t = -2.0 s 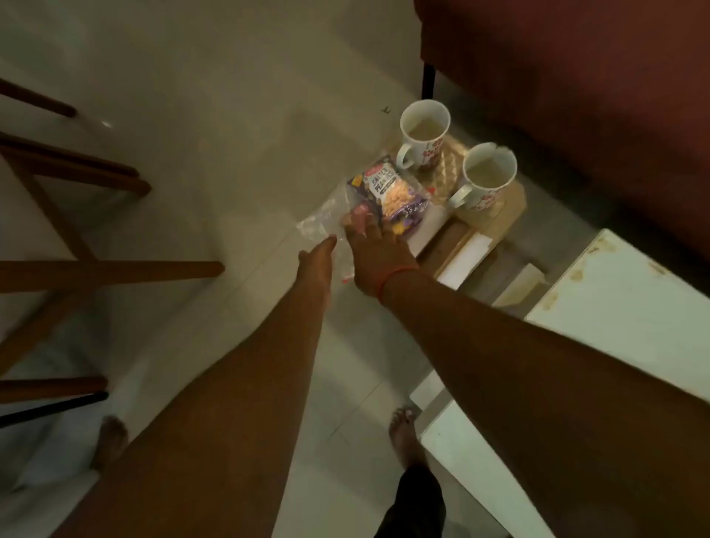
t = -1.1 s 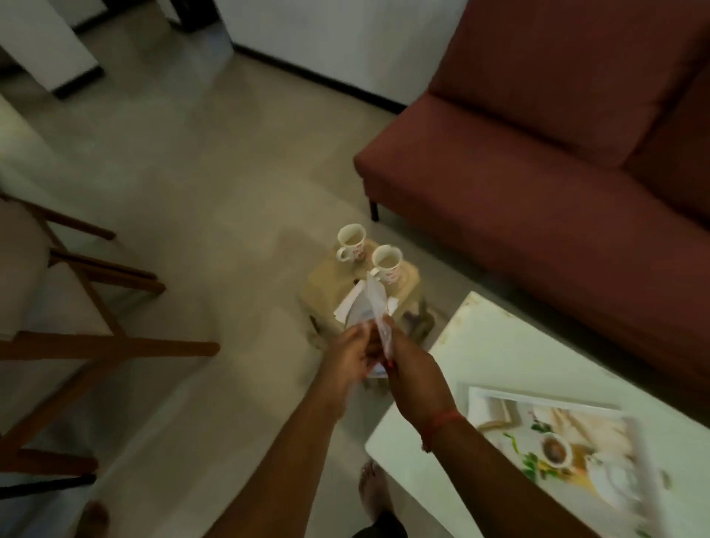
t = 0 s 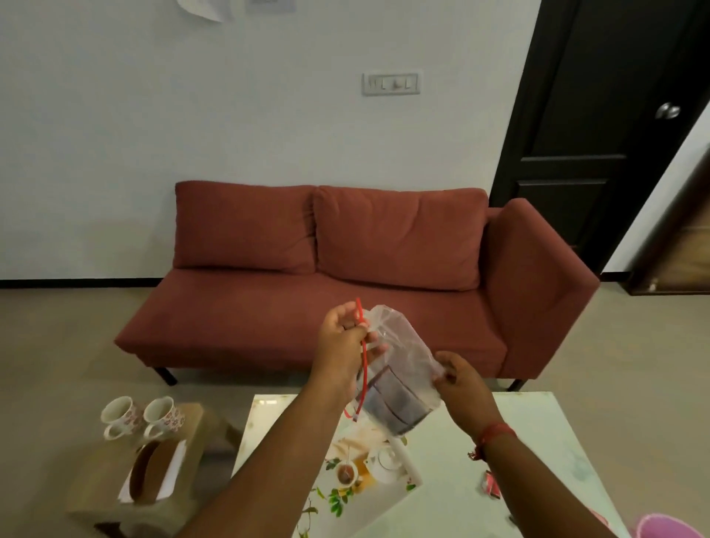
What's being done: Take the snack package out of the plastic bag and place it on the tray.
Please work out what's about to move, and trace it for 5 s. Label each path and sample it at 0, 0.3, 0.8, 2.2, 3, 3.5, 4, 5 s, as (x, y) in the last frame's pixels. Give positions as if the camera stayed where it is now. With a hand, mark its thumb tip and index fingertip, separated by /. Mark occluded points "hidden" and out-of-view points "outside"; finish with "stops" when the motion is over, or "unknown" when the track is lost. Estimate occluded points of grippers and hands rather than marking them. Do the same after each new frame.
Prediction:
clear plastic bag with red zip: (395, 369) (353, 400) (328, 393) (338, 368) (376, 335) (373, 368) (365, 339) (405, 366)
salted peanuts packet: (396, 402) (345, 400) hidden (357, 389) (416, 357) (391, 379) (360, 375) (361, 356)
left hand: (363, 328)/(360, 306) (350, 310)/(350, 289) (311, 279)/(309, 271) (366, 307)/(364, 307) (316, 303)/(320, 315) (362, 340)/(365, 327) (349, 288)/(346, 299) (378, 304)/(386, 309)
right hand: (434, 378)/(429, 364) (367, 377)/(365, 372) (331, 389)/(334, 379) (381, 313)/(377, 314) (441, 282)/(433, 277) (424, 280)/(415, 278) (399, 271)/(395, 258) (375, 373)/(371, 351)

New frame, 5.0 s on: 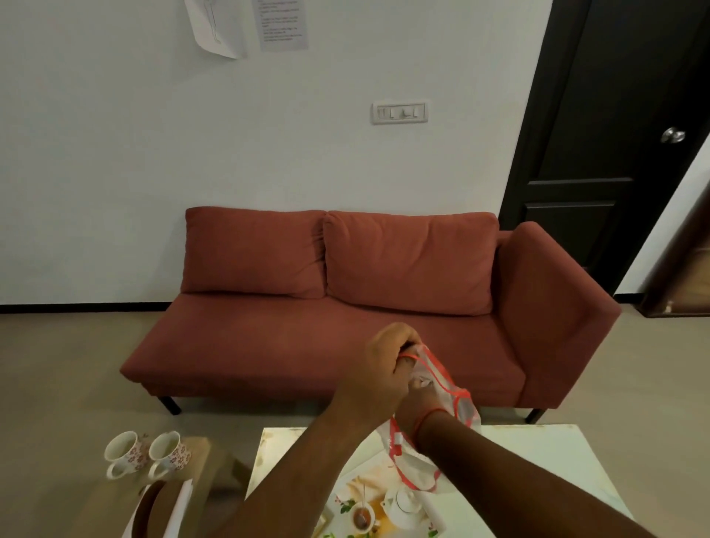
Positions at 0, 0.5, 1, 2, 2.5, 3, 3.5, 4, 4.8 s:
clear plastic bag with red zip: (435, 408) (399, 393) (389, 391) (328, 387) (339, 379) (331, 362) (301, 426) (380, 497) (364, 533)
salted peanuts packet: (385, 396) (384, 387) (369, 391) (418, 405) (433, 390) (451, 361) (453, 383) (392, 415) (393, 464)
red and yellow aloo bhujia packet: hidden (373, 357) (372, 350) (411, 360) (428, 345) (461, 317) (453, 343) (381, 382) (340, 457)
left hand: (410, 346)/(419, 352) (343, 314)/(344, 305) (330, 349)/(337, 367) (268, 371)/(274, 374) (277, 355)/(288, 361) (274, 348)/(282, 363) (275, 366)/(271, 359) (344, 377)/(344, 391) (329, 445)/(334, 459)
right hand: (400, 415)/(394, 389) (405, 395)/(402, 399) (395, 392)/(386, 391) (429, 369)/(417, 352) (449, 357)/(438, 349) (476, 337)/(471, 326) (469, 354)/(461, 346) (399, 387)/(392, 386) (406, 440)/(400, 443)

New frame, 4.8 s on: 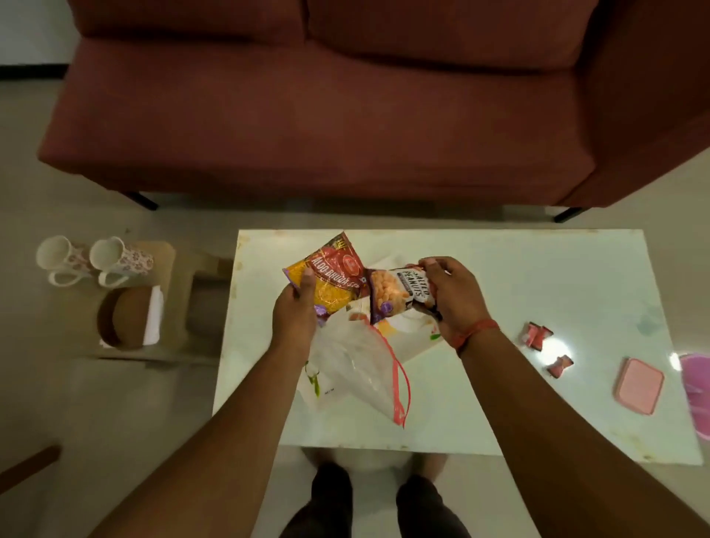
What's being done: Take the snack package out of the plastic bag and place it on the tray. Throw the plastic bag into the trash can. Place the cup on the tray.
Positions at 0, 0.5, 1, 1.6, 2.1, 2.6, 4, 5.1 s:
clear plastic bag with red zip: (357, 366) (432, 437) (340, 402) (324, 407) (365, 367) (586, 366) (698, 391) hidden
salted peanuts packet: (402, 292) (403, 389) (424, 328) (400, 341) stops
red and yellow aloo bhujia packet: (330, 274) (379, 300) (441, 286) (413, 306) stops
left hand: (308, 267)/(318, 282) (353, 296)/(366, 304) (299, 318)/(304, 331) (254, 338)/(272, 346) (332, 311)/(348, 306) (504, 279)/(487, 282) outside (493, 324)/(473, 297)
right hand: (426, 262)/(416, 267) (407, 326)/(411, 306) (459, 292)/(448, 304) (432, 320)/(436, 308) (369, 375)/(400, 308) (617, 390)/(651, 334) (671, 389)/(690, 375) (509, 324)/(511, 296)

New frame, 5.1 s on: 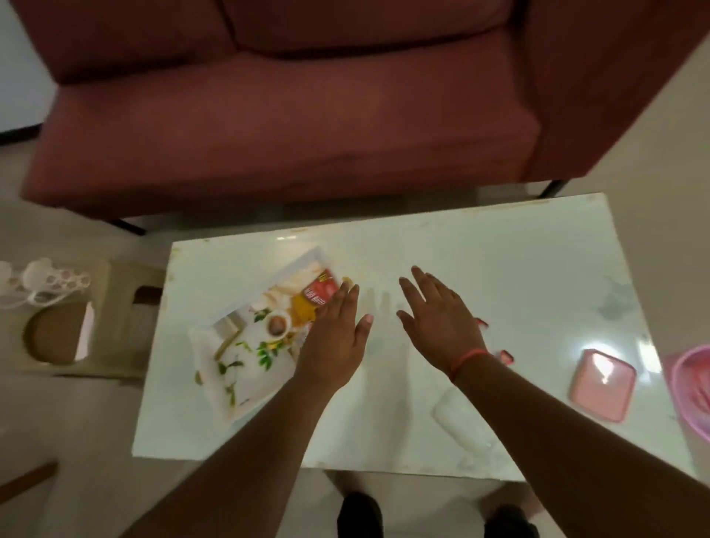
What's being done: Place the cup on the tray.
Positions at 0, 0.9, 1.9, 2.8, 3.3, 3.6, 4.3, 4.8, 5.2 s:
salted peanuts packet: (318, 344) (318, 344) (319, 332) (341, 308) (354, 304) stops
red and yellow aloo bhujia packet: (314, 295) (305, 289) (314, 269) stops
white mug with red floral pattern: (9, 283) (9, 283) (9, 283) (9, 283) (9, 283) (9, 283) (9, 283) (13, 279) (27, 248)
white mug with red floral pattern: (53, 281) (53, 281) (53, 281) (53, 281) (53, 281) (53, 281) (53, 281) (60, 284) (93, 248)
left hand: (368, 314)/(354, 285) (272, 279)/(302, 295) (291, 336)/(294, 330) (316, 320)/(310, 308) (251, 340)/(236, 314) (151, 337)/(138, 312) outside (13, 284)/outside (38, 261)/(25, 231)
right hand: (402, 314)/(406, 281) (317, 270)/(321, 270) (318, 314)/(330, 316) (351, 292)/(360, 280) (267, 335)/(276, 301) (177, 345)/(193, 308) (33, 302)/(40, 269) (45, 285)/(20, 281) (84, 257)/(56, 247)

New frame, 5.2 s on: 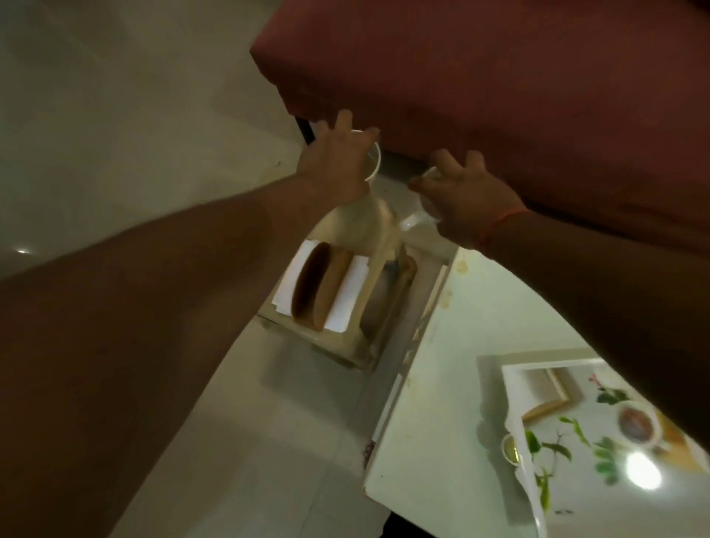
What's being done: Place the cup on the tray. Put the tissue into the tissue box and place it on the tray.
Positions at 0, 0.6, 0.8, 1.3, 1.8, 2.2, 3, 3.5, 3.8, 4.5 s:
white mug with red floral pattern: (357, 161) outside outside (707, 415) (700, 409) (700, 409) (668, 393) stops
white mug with red floral pattern: (433, 200) (700, 418) (696, 457) (680, 475) (685, 478) (693, 480) (707, 486) stops
left hand: (368, 188)/(372, 136) outside outside (689, 436)/outside (640, 477)/(635, 443) (681, 507)/(660, 479) (649, 409)/(629, 389) (605, 397)/(568, 357) (388, 337)/(385, 318) (292, 262)/(331, 275)
right hand: (448, 218)/(412, 183) outside/(709, 402) outside outside/(704, 469) outside outside (690, 437)/(679, 356) (657, 406)/(679, 345) (454, 387)/(462, 338) (316, 311)/(322, 280)

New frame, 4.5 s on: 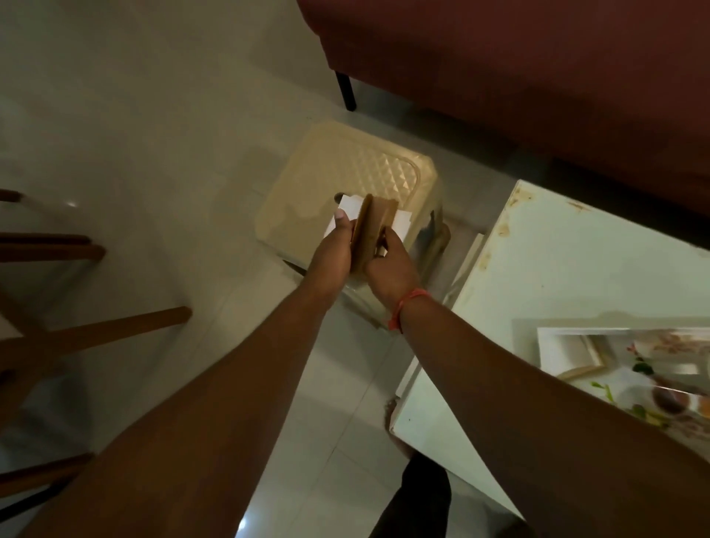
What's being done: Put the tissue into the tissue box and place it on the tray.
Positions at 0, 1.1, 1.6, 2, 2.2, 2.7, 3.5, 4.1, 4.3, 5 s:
wooden tissue holder: (373, 231) (596, 406) (592, 400) (596, 393) stops
stack of white tissues: (361, 222) (361, 222) (361, 222) (361, 222) (363, 237) (382, 269) (609, 427) (634, 425) (620, 408) (571, 409)
left hand: (341, 210)/(375, 227) (614, 414)/(622, 403) (546, 399)/(530, 378) (378, 298)/(369, 276) (356, 269)/(345, 242) (363, 295)/(348, 281) (630, 439)/(627, 429) (707, 477)/outside (704, 472)/outside (625, 436)/(609, 430)
right hand: (361, 259)/(366, 231) (619, 451)/(623, 417) (629, 460)/(646, 398) (455, 314)/(463, 284) (406, 263)/(412, 260) (402, 282)/(401, 276) outside outside (696, 489)/(700, 444) (653, 506)/(635, 459)

